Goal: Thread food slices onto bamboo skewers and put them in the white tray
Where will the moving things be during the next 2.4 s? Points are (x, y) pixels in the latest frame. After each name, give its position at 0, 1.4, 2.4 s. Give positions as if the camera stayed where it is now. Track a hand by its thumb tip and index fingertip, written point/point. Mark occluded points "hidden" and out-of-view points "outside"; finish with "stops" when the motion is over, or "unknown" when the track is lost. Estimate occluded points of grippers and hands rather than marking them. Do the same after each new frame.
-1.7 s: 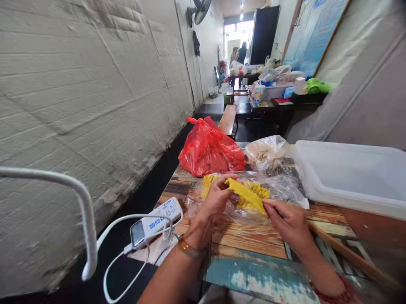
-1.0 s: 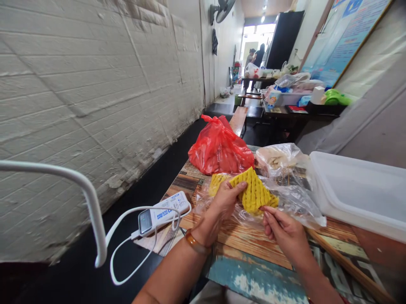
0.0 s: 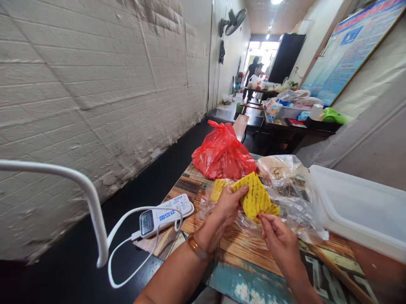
right hand: (263, 219)/(257, 220) (262, 225)/(256, 217) (261, 223)/(257, 229)

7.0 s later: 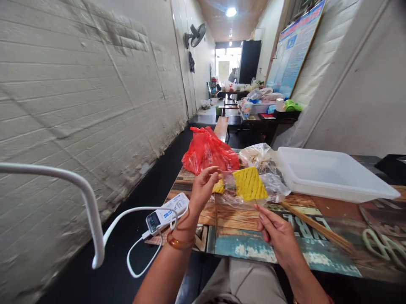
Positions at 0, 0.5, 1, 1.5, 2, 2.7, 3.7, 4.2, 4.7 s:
yellow scored tofu slice: (249, 183) (245, 196) (228, 193) (214, 190) (213, 186) stops
single bamboo skewer: (256, 203) (253, 219) (236, 215) (221, 212) (221, 216) hidden hidden hidden hidden
bundle of bamboo skewers: (317, 226) (317, 226) (317, 226) (317, 226) (317, 226) (325, 230) (303, 239) (293, 234) (304, 215)
clear plastic tofu bag: (257, 187) (248, 190) (248, 193) (245, 194) (245, 192) (242, 195) stops
left hand: (218, 173)/(219, 169) (206, 187)/(207, 188) (204, 179)/(205, 184) (201, 185)/(203, 188) (207, 191)/(207, 185) (267, 229)/(268, 233) (258, 218)/(258, 225) (249, 218)/(249, 223) (269, 232)/(267, 237)
right hand: (259, 215)/(255, 205) (258, 232)/(252, 221) unknown

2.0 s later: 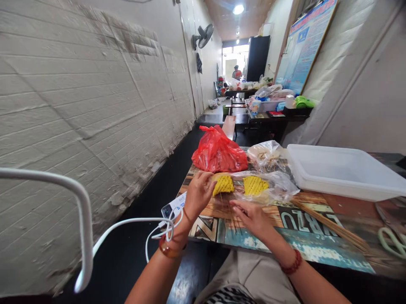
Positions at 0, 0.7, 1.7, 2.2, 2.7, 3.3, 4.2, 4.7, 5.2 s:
single bamboo skewer: hidden hidden hidden hidden hidden (302, 224) (282, 219) (284, 216) (260, 219)
bundle of bamboo skewers: (330, 224) (337, 229) (313, 235) (302, 230) (314, 211) (319, 215) (322, 202) (328, 210) (332, 223)
left hand: (217, 184)/(217, 178) (275, 221)/(276, 225) (266, 210)/(266, 217) (257, 210)/(257, 215) (277, 223)/(275, 229) (278, 237)/(279, 241) (240, 230)/(239, 232) (241, 227)/(241, 230) (238, 226)/(238, 228)
right hand: (236, 210)/(230, 205) (305, 208)/(302, 204) (307, 240)/(303, 229) (297, 233)/(292, 223) (321, 196)/(321, 197) (322, 203)/(321, 204) (318, 203)/(316, 196) (316, 201)/(310, 192) (361, 208)/(360, 185)

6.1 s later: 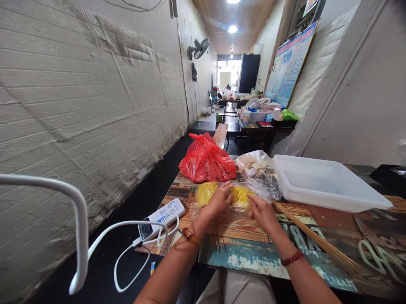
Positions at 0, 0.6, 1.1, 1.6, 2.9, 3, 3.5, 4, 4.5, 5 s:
yellow scored tofu slice: (241, 194) (241, 194) (242, 191) (242, 192) (229, 181) (227, 179) (228, 181) (231, 184) (234, 185) (235, 186)
single bamboo skewer: (248, 198) (256, 196) hidden hidden (251, 197) (244, 197) (273, 252) (248, 228) (248, 226) (246, 221)
clear plastic tofu bag: (236, 198) (240, 196) (238, 193) (237, 193) (251, 196) stops
left hand: (231, 196)/(237, 188) (235, 189)/(235, 179) (239, 196)/(231, 196) (239, 196)/(235, 193) (226, 181)/(228, 177) (226, 181)/(227, 176) (226, 181)/(228, 178) (229, 183)/(231, 181) (234, 187)/(235, 182) (238, 189)/(237, 181)
right hand: (251, 201)/(244, 197) (257, 194)/(252, 191) (258, 197)/(252, 194) (253, 196)/(249, 197) (253, 196)/(250, 195) (247, 198)/(244, 195) (255, 208)/(252, 201) (240, 211)/(234, 203) (240, 211)/(237, 201) (241, 210)/(237, 199)

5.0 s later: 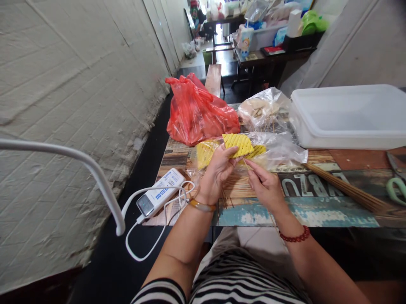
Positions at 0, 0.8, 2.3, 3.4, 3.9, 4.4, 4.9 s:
single bamboo skewer: (257, 183) (258, 182) (263, 191) (262, 187) (264, 193) (269, 200) (268, 199)
left hand: (243, 148)/(240, 138) (248, 152)/(242, 137) (247, 149)/(238, 135) (245, 145)/(240, 137) (247, 146)/(242, 138) (251, 148)/(246, 138) (236, 141)/(237, 136)
right hand: (250, 172)/(243, 160) (251, 171)/(245, 159) (249, 165)/(244, 162) stops

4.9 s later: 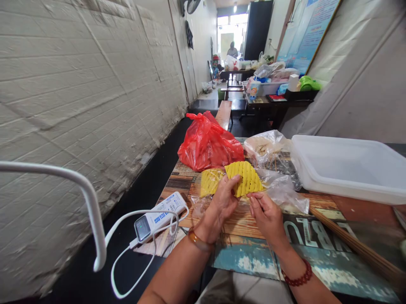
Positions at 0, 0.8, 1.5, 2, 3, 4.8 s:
single bamboo skewer: (270, 242) (268, 238) (267, 240) (269, 241) (267, 233) (264, 225)

